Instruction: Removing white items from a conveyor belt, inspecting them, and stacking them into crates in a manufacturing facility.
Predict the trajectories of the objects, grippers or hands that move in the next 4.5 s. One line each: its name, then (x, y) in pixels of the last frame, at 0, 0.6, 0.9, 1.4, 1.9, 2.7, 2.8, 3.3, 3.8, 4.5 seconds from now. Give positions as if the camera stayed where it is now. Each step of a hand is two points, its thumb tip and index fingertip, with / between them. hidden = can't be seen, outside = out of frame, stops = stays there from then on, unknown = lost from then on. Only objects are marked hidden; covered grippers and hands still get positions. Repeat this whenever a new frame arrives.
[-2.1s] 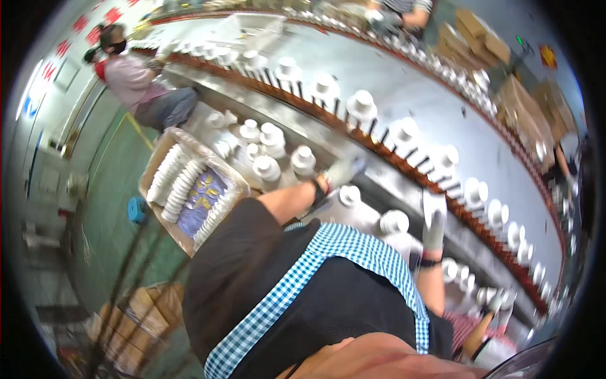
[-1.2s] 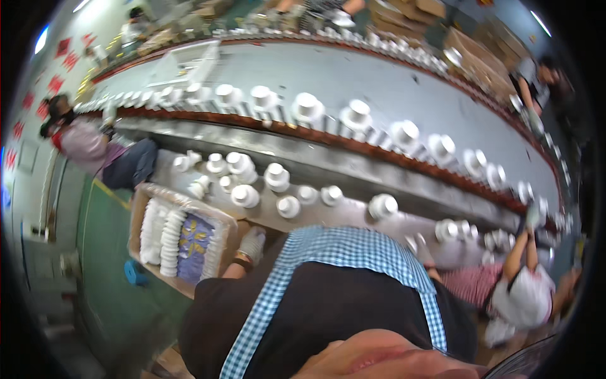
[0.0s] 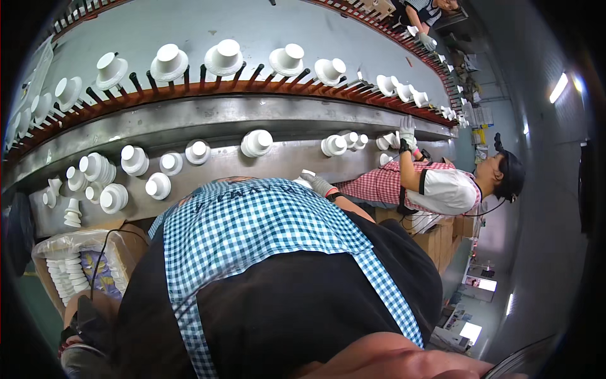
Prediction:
white flanged plastic cup: (305, 180) (332, 183) (340, 183) (374, 140) (353, 66) (313, 73) (306, 69) (346, 61) (346, 61) hidden
white flanged plastic cup: (198, 152) (198, 152) (198, 152) (198, 152) (198, 152) (198, 152) (198, 152) (283, 146) (281, 146) (367, 148)
white flanged plastic cup: hidden hidden hidden hidden hidden hidden hidden (311, 148) (315, 149) (421, 136)
left hand: (156, 234)/(176, 191) (341, 178)/(381, 150) (372, 156)/(402, 140) (369, 128)/(383, 112) (371, 93)/(369, 82) (325, 92)/(317, 80) (314, 110)/(310, 96) (274, 174)/(277, 161) (279, 187)/(278, 173) (375, 127)/(375, 126)
right hand: (302, 173)/(298, 174) (335, 178)/(332, 179) (345, 179)/(342, 180) (394, 134)/(388, 130) (379, 57)/(369, 55) (325, 71)/(331, 57) (316, 68)/(326, 55) (303, 149)/(306, 132) (298, 143)/(301, 136) (407, 139)/(388, 131)

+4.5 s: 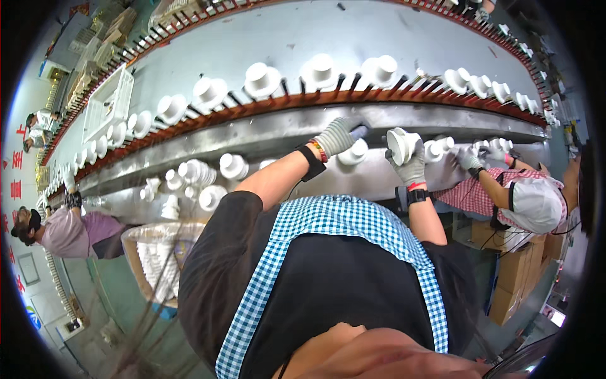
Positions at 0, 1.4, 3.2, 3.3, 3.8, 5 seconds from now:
white flanged plastic cup: (403, 145) (365, 55) (485, 123) (497, 107) (431, 68) (371, 56)
white flanged plastic cup: (396, 147) (374, 63) (464, 44) (464, 44) (464, 44) hidden
left hand: (363, 130)/(366, 127) (358, 83)/(357, 83) (406, 94)/(409, 91) (448, 104)/(445, 85) (423, 87)/(422, 84) (231, 283)/(225, 281)
right hand: (423, 140)/(398, 130) (364, 52)/(356, 56) (487, 123)/(475, 114) (497, 106)/(487, 96) (420, 52)/(412, 53) (355, 54)/(361, 40)

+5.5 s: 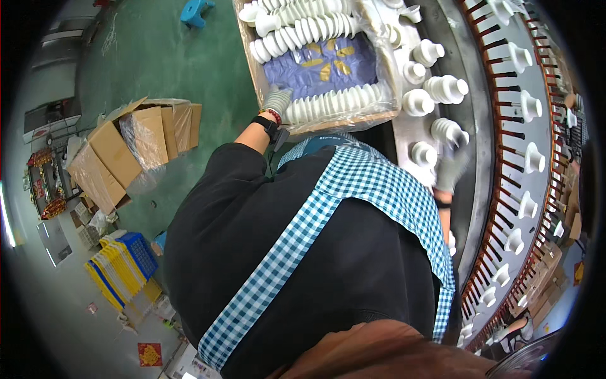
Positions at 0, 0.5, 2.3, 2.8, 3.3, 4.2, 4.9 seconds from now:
long stack of white cups: (333, 103) (326, 106) (420, 150) (431, 194) (433, 181) (455, 220) (456, 236)
left hand: (290, 87)/(280, 83) (292, 123)/(289, 115) (405, 146)/(417, 134) (425, 212)/(449, 192) (424, 201)/(447, 187) (466, 205)/(460, 209) (472, 219)/(461, 220)
right hand: (448, 141)/(457, 135) (369, 85)/(376, 83) (424, 194)/(430, 190) (414, 199)/(416, 199) (416, 192)/(421, 186) (455, 227)/(462, 216) (459, 256)/(464, 240)

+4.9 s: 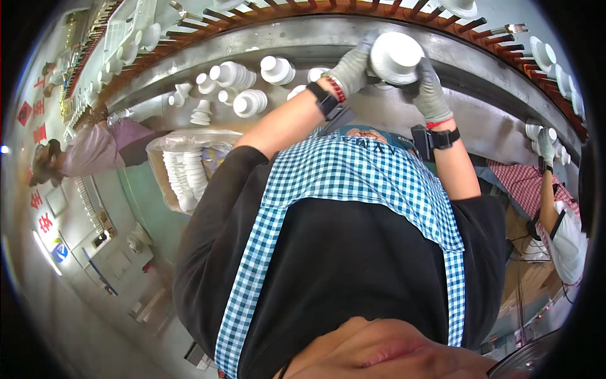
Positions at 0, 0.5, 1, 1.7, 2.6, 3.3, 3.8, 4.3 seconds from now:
long stack of white cups: (395, 59) (385, 91) (383, 72) hidden hidden hidden hidden hidden
short stack of white cups: hidden hidden hidden (410, 54) outside outside hidden outside
left hand: (368, 35)/(383, 45) (384, 61)/(390, 69) (377, 69)/(373, 62) (392, 55)/(387, 45) outside (235, 6)/(222, 0) (391, 21)/(399, 8) (455, 19)/(457, 4)
right hand: (419, 58)/(405, 44) (403, 78)/(395, 70) (391, 76)/(394, 59) (407, 54)/(412, 40) outside outside unknown

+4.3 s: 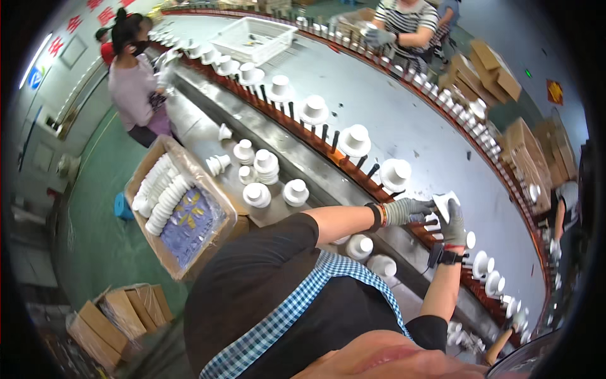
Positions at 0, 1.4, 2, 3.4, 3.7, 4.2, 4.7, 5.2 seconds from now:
short stack of white cups: (382, 267) (367, 252) (395, 272) (429, 207) (418, 189) (444, 249) (462, 308) (461, 282)
left hand: (423, 218)/(432, 209) (326, 214)/(329, 215) (361, 228)/(369, 232) (417, 211)/(420, 201) (402, 196)/(403, 183) (374, 186)/(366, 174) (406, 226)/(394, 233) (430, 288)/(420, 292)
right hand: (449, 200)/(436, 199) (364, 245)/(375, 242) (398, 271)/(404, 266) (424, 207)/(433, 195) (411, 188)/(420, 179) (448, 248)/(445, 234) (473, 315)/(470, 300) (472, 247)/(480, 247)

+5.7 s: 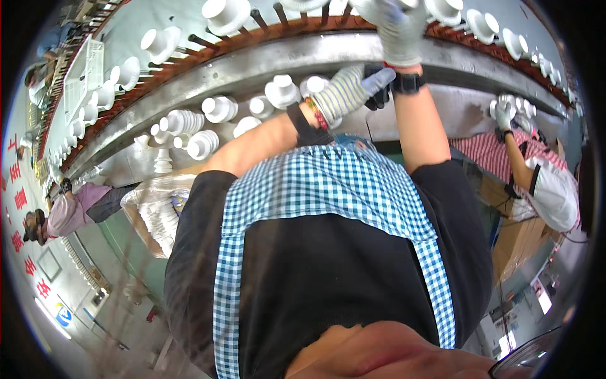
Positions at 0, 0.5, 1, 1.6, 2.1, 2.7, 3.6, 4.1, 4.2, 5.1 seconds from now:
short stack of white cups: (379, 8) outside outside outside hidden hidden hidden hidden hidden hidden
short stack of white cups: (282, 92) (282, 92) (282, 92) (282, 92) (282, 92) (304, 87) (388, 53) outside outside outside
left hand: (391, 70)/(388, 77) (353, 5)/outside (311, 1)/outside (255, 13)/(252, 4) (234, 124)/(237, 124) (286, 84)/(288, 81) (306, 53)/(305, 48) (372, 19)/outside (368, 13)/outside (219, 10)/(230, 2)
right hand: outside outside outside (238, 0)/outside (299, 81)/(303, 61) (296, 87)/(313, 73) (394, 60)/(384, 43) outside outside outside

